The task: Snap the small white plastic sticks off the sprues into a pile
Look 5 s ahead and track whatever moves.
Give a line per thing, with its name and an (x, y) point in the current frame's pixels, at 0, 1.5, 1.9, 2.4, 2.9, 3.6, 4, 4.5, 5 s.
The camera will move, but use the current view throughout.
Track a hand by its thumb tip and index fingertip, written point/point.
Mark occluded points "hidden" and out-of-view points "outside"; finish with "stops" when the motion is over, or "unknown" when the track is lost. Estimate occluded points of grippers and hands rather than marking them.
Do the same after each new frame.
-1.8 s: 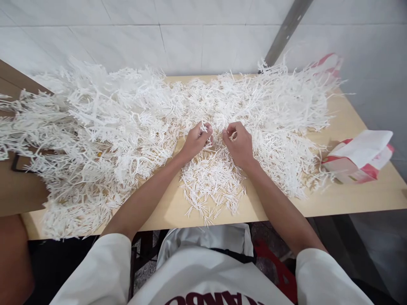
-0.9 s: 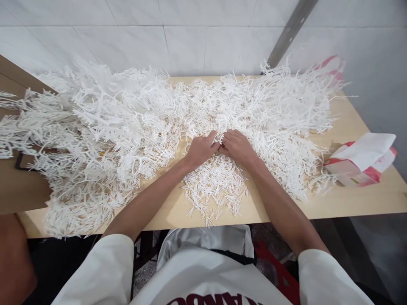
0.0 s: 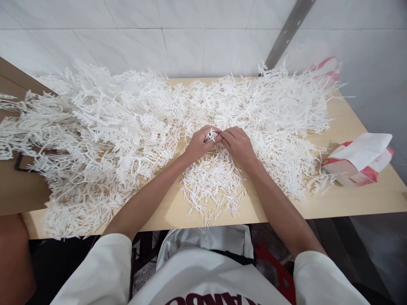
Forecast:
white branched plastic sprue: (214, 132) (203, 129) (208, 132) (206, 131) (209, 133) (202, 126) (204, 128) (207, 133) (197, 125)
left hand: (220, 137)/(220, 133) (208, 125)/(204, 130) (214, 129)/(210, 134) (211, 126)/(209, 129) (213, 129)/(210, 133) (200, 117)/(206, 124) (206, 122)/(210, 130) (215, 132)/(207, 139) (204, 121)/(200, 128)
right hand: (221, 138)/(217, 137) (225, 140)/(224, 145) (215, 139)/(219, 148) (212, 141)/(213, 144) (219, 146)/(223, 157) (218, 133)/(218, 127) (213, 136)/(215, 140) (217, 140)/(218, 145) (223, 154)/(222, 159)

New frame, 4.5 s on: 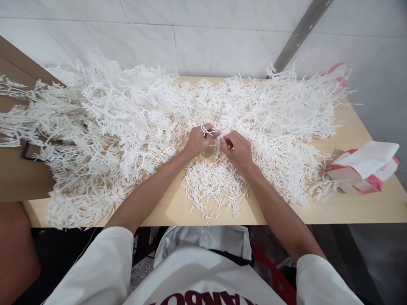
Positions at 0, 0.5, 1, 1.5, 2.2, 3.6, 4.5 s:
white branched plastic sprue: (212, 132) (202, 124) (215, 129) (218, 133) (219, 135) (201, 115) (197, 119)
small pile of white plastic sticks: (215, 182) (215, 182) (215, 182) (215, 182) (215, 182) (212, 181) (215, 163)
left hand: (221, 132)/(212, 139) (210, 121)/(206, 128) (222, 133)/(219, 133) (220, 137)/(217, 139) (220, 139)/(221, 136) (202, 103)/(203, 109) (193, 105)/(198, 111)
right hand: (222, 140)/(223, 145) (228, 154)/(226, 160) (220, 135)/(219, 129) (224, 135)/(225, 139) (226, 132)/(225, 135) (203, 161)/(194, 159) (209, 149)/(209, 149)

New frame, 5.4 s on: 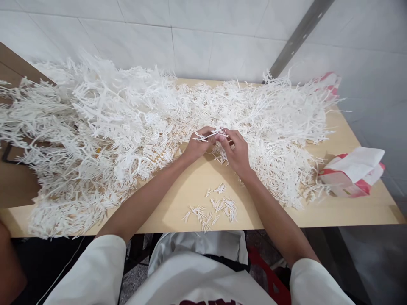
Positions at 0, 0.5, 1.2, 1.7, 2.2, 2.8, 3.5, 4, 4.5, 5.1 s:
white branched plastic sprue: (214, 133) (218, 138) (218, 141) (198, 124) (213, 132) (219, 136) (195, 123) (212, 130) (217, 137) (212, 131)
left hand: (221, 136)/(218, 135) (220, 140)/(219, 139) (223, 143)/(216, 146) (208, 126)/(207, 134) (221, 133)/(218, 138) (221, 140)/(222, 140) (206, 123)/(207, 129) (215, 132)/(216, 131) (217, 142)/(215, 143) (213, 133)/(216, 132)
right hand: (222, 138)/(220, 131) (222, 140)/(225, 146) (223, 144)/(224, 150) (212, 169)/(216, 173) (220, 138)/(218, 134) (224, 136)/(225, 138) (209, 153)/(216, 160) (226, 135)/(224, 128) (221, 140)/(225, 147) (223, 138)/(222, 132)

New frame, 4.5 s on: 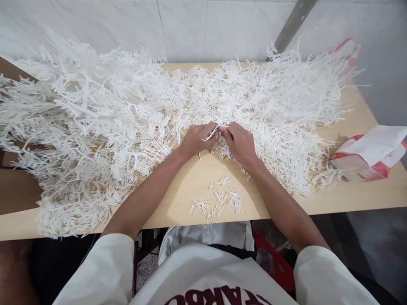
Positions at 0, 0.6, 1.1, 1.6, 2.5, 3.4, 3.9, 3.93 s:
white branched plastic sprue: (217, 126) (211, 120) (215, 125) (215, 126) (211, 123) (221, 115) stops
left hand: (217, 132)/(215, 134) (213, 122)/(216, 120) (219, 130)/(220, 127) (221, 129)/(215, 131) (214, 120)/(214, 134) (216, 123)/(213, 113) (210, 119)/(207, 97) (209, 119)/(207, 97)
right hand: (222, 129)/(226, 137) (224, 127)/(222, 121) (218, 131)/(216, 128) (222, 135)/(222, 139) (221, 127)/(218, 130) (237, 119)/(238, 111) (240, 116)/(235, 112) (239, 117)/(234, 111)

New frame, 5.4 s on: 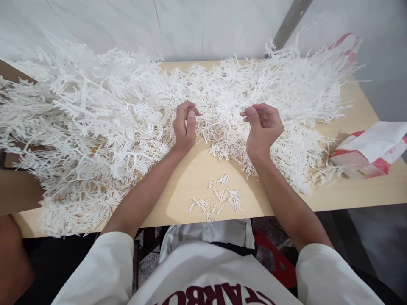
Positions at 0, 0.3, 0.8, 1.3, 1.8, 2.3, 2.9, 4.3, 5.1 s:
white branched plastic sprue: (232, 108) (266, 97) (225, 111) (229, 102) (236, 112) (249, 105) (237, 111) hidden hidden
white branched plastic sprue: hidden hidden hidden hidden hidden hidden hidden (159, 83) (223, 108)
left hand: (193, 116)/(199, 101) (225, 143)/(222, 123) (213, 97)/(218, 97) (210, 100)/(215, 72) (207, 111)/(213, 108) (197, 104)/(190, 103) (198, 109)/(200, 106) (176, 113)/(175, 105) (224, 129)/(229, 102)
right hand: (253, 111)/(251, 105) (299, 98)/(297, 95) (233, 119)/(239, 100) (238, 114)/(236, 110) (281, 99)/(289, 93) (291, 93)/(294, 99) (265, 106)/(286, 81) unknown

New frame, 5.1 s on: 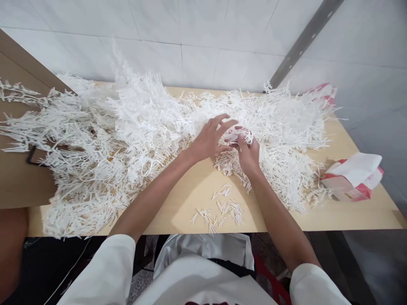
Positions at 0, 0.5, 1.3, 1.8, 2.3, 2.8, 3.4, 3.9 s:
white branched plastic sprue: (230, 130) (232, 130) (244, 129) (242, 129) (241, 133) (234, 134) (230, 136) (228, 138)
left hand: (230, 147)/(235, 126) (193, 119)/(196, 116) (200, 127)/(197, 109) (229, 136)/(228, 132) (224, 135)/(221, 139) (233, 136)/(233, 121) (231, 139)/(231, 139) (228, 143)/(230, 144)
right hand: (239, 135)/(235, 132) (263, 131)/(254, 133) (271, 129)/(266, 133) (249, 134)/(247, 129) (261, 130)/(250, 133) (236, 138)/(230, 136) (237, 138)/(233, 136) (233, 142)/(231, 141)

